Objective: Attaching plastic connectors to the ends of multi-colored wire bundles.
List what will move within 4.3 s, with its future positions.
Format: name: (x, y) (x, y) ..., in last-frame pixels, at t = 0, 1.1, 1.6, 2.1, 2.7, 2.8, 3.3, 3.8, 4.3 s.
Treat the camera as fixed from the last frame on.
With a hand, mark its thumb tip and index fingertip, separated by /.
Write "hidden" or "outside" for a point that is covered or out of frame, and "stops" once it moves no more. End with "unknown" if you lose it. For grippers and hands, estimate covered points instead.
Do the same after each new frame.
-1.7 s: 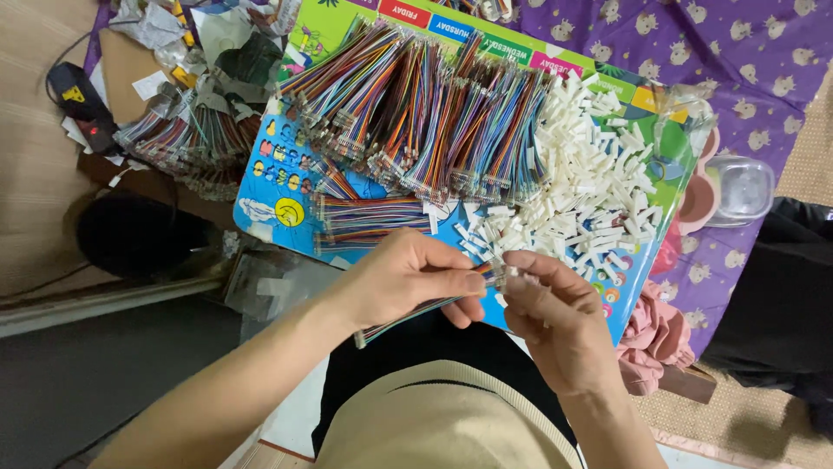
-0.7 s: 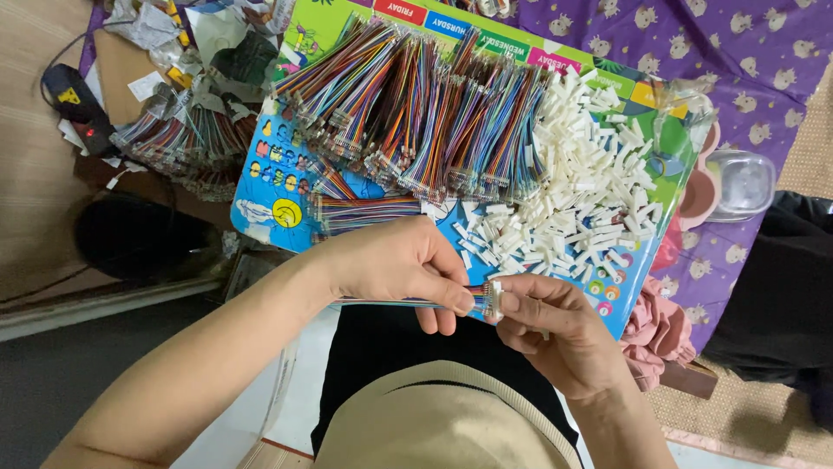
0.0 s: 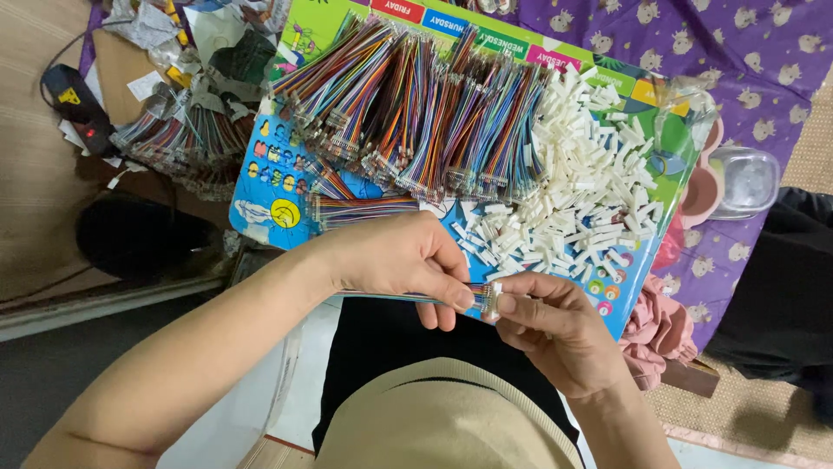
multi-colored wire bundle: (406, 296) (409, 296) (407, 279) (401, 280) (394, 279) (397, 275) (404, 259) (395, 263) (363, 218)
white plastic connector: (496, 296) (495, 294) (491, 273) (488, 275) (481, 269) (484, 266) (490, 265) (478, 267) (413, 212)
left hand: (473, 305)/(455, 316) (471, 302)/(453, 314) (477, 281)/(457, 303) (470, 278)/(443, 307) (461, 276)/(432, 290) (467, 270)/(431, 287) (467, 271)/(459, 273) (453, 276)/(458, 280) (403, 217)/(402, 212)
right hand: (502, 305)/(496, 292) (499, 303)/(491, 294) (488, 282)/(488, 282) (484, 282)/(481, 285) (482, 277)/(478, 281) (488, 274)/(482, 280) (497, 271)/(490, 278) (488, 275)/(484, 279) (477, 191)/(478, 203)

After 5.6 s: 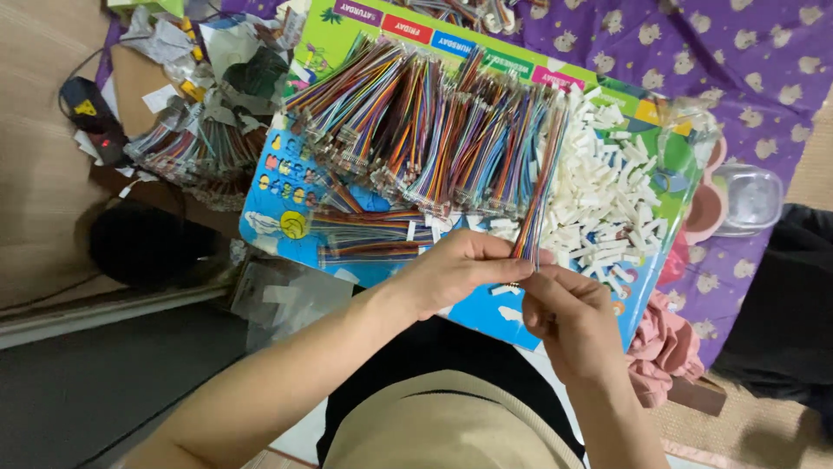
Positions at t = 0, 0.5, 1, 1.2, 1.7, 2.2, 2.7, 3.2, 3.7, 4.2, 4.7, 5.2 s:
multi-colored wire bundle: (536, 208) (504, 205) (486, 239) (486, 312) (467, 319) (453, 354) (453, 361) (444, 349) (449, 344) (434, 336) (423, 334) (414, 350)
left hand: (544, 269)/(545, 276) (526, 260)/(539, 255) (502, 167)/(519, 172) (547, 272)/(527, 292) (513, 294)/(501, 313) (505, 320)/(455, 343) (510, 339)/(503, 347) (517, 327)/(509, 333) (509, 320)/(502, 342) (492, 315)/(489, 331) (482, 311)/(472, 335) (471, 342)/(475, 356)
right hand: (526, 275)/(526, 300) (512, 282)/(520, 313) (490, 322)/(513, 360) (562, 245)/(538, 279) (533, 264)/(524, 285) (511, 285)/(542, 359) (512, 281)/(506, 339) (531, 281)/(516, 313) (534, 289)/(545, 368) (518, 305)/(501, 312) (518, 299)/(495, 306) (492, 324)/(480, 283)

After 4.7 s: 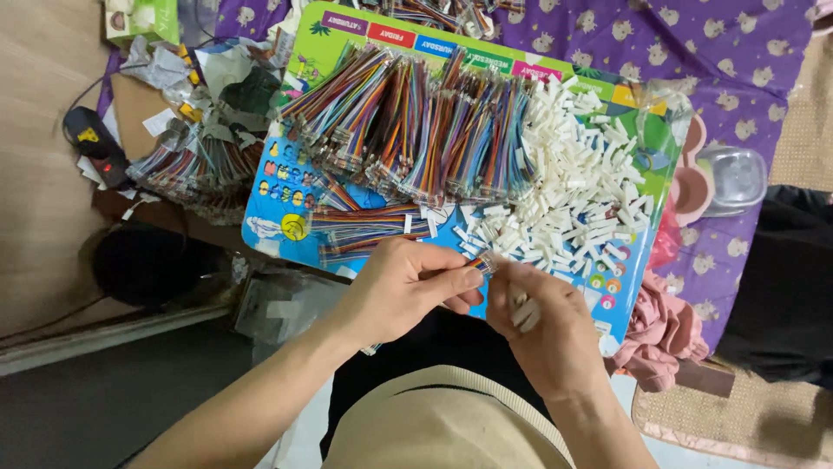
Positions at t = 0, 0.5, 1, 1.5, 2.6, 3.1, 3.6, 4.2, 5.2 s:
multi-colored wire bundle: (427, 304) (420, 324) (408, 324) (405, 318) (405, 308) (403, 305) (401, 307) (401, 312) (403, 303)
white plastic connector: hidden (489, 281) (494, 308) (493, 307) (491, 304) (489, 302) (485, 291) stops
left hand: (481, 276)/(474, 302) (473, 307)/(478, 323) (473, 317)/(470, 334) (474, 320)/(465, 335) (474, 316)/(463, 332) (473, 311)/(460, 324) (471, 309)/(451, 318) (471, 314)/(452, 323) (463, 294)/(450, 319)
right hand: (516, 268)/(494, 278) (494, 296)/(479, 260) (501, 311)/(493, 300) (502, 315)/(491, 297) (500, 311)/(486, 296) (497, 309)/(486, 292) (491, 297)/(485, 291) (490, 304)/(484, 294) (485, 301)/(484, 299)

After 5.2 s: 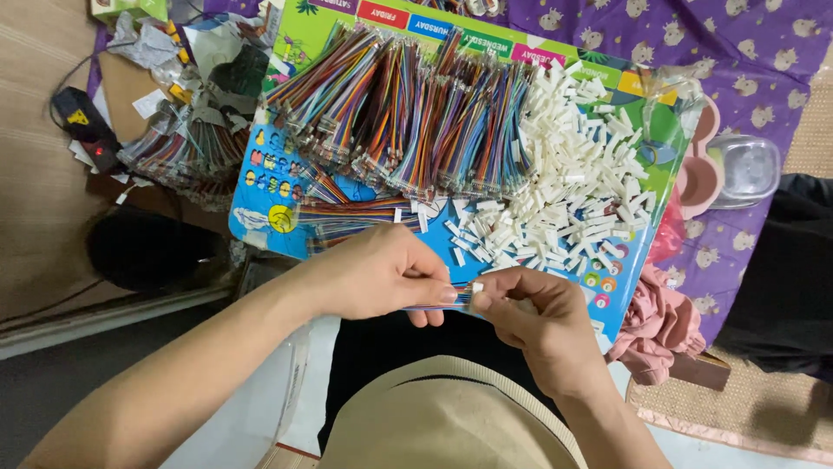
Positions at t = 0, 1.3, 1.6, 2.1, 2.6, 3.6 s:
multi-colored wire bundle: (393, 302) (393, 308) (394, 299) (389, 301) (387, 301) (391, 330)
left hand: (455, 296)/(441, 321) (456, 294)/(439, 325) (455, 291)/(431, 318) (457, 294)/(428, 321) (455, 299)/(429, 322) (441, 289)/(432, 301)

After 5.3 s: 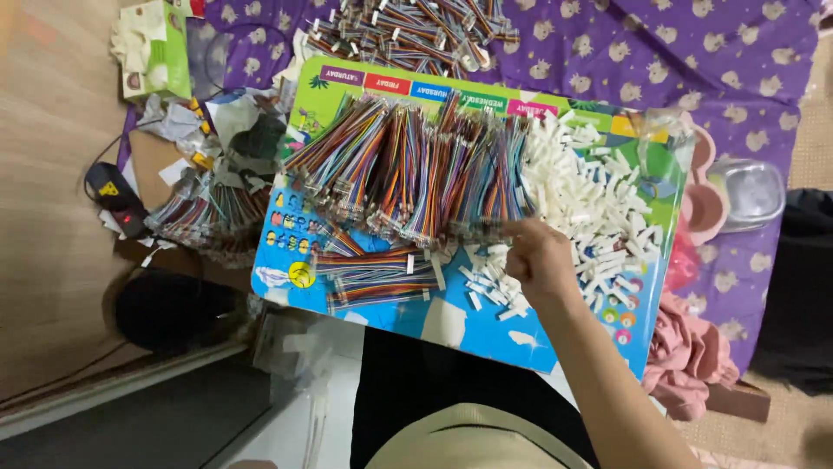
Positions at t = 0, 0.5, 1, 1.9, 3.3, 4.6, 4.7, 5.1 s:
multi-colored wire bundle: hidden (513, 184) (505, 212) (452, 276) (453, 337) (453, 362) (455, 360) (443, 333)
right hand: (507, 227)/(510, 235) (504, 247)/(509, 258) (501, 295)/(505, 301) (465, 346)/(470, 370) (513, 275)/(504, 291) (492, 274)/(489, 313) (490, 267)/(484, 305) (500, 249)/(499, 309)

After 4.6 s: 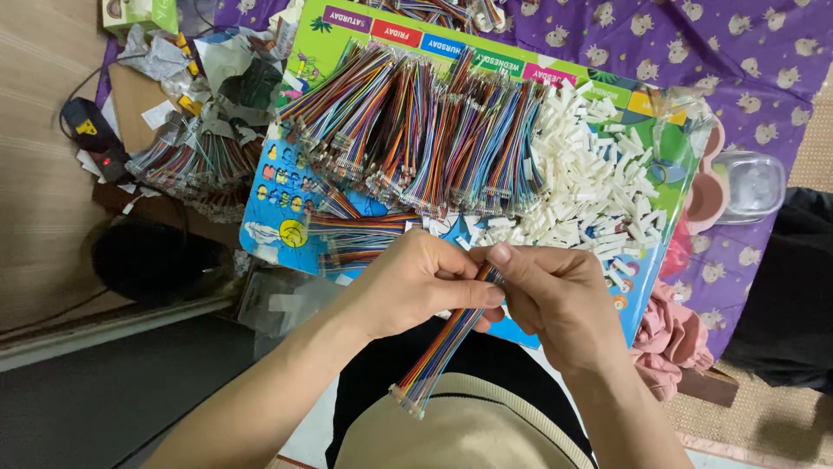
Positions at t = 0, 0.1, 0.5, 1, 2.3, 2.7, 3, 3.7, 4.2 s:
multi-colored wire bundle: (449, 336) (452, 334) (442, 306) (436, 291) (419, 307) (427, 315) (414, 316) (410, 310) (407, 312)
white plastic connector: hidden hidden hidden hidden (525, 258) (494, 286) (496, 288) (493, 294) (491, 294)
left hand: (503, 303)/(493, 311) (504, 296)/(497, 306) (501, 273)/(498, 285) (486, 261)/(490, 272) (474, 282)/(472, 302) (487, 305)/(486, 323) (479, 311)/(469, 328) (479, 308)/(460, 322) (476, 313)/(454, 322)
right hand: (497, 249)/(491, 289) (497, 241)/(486, 280) (510, 223)/(503, 286) (531, 263)/(504, 227) (503, 288)/(499, 261) (494, 295)/(469, 302) (507, 293)/(487, 289) (507, 307)/(492, 287) (497, 306)/(488, 301)

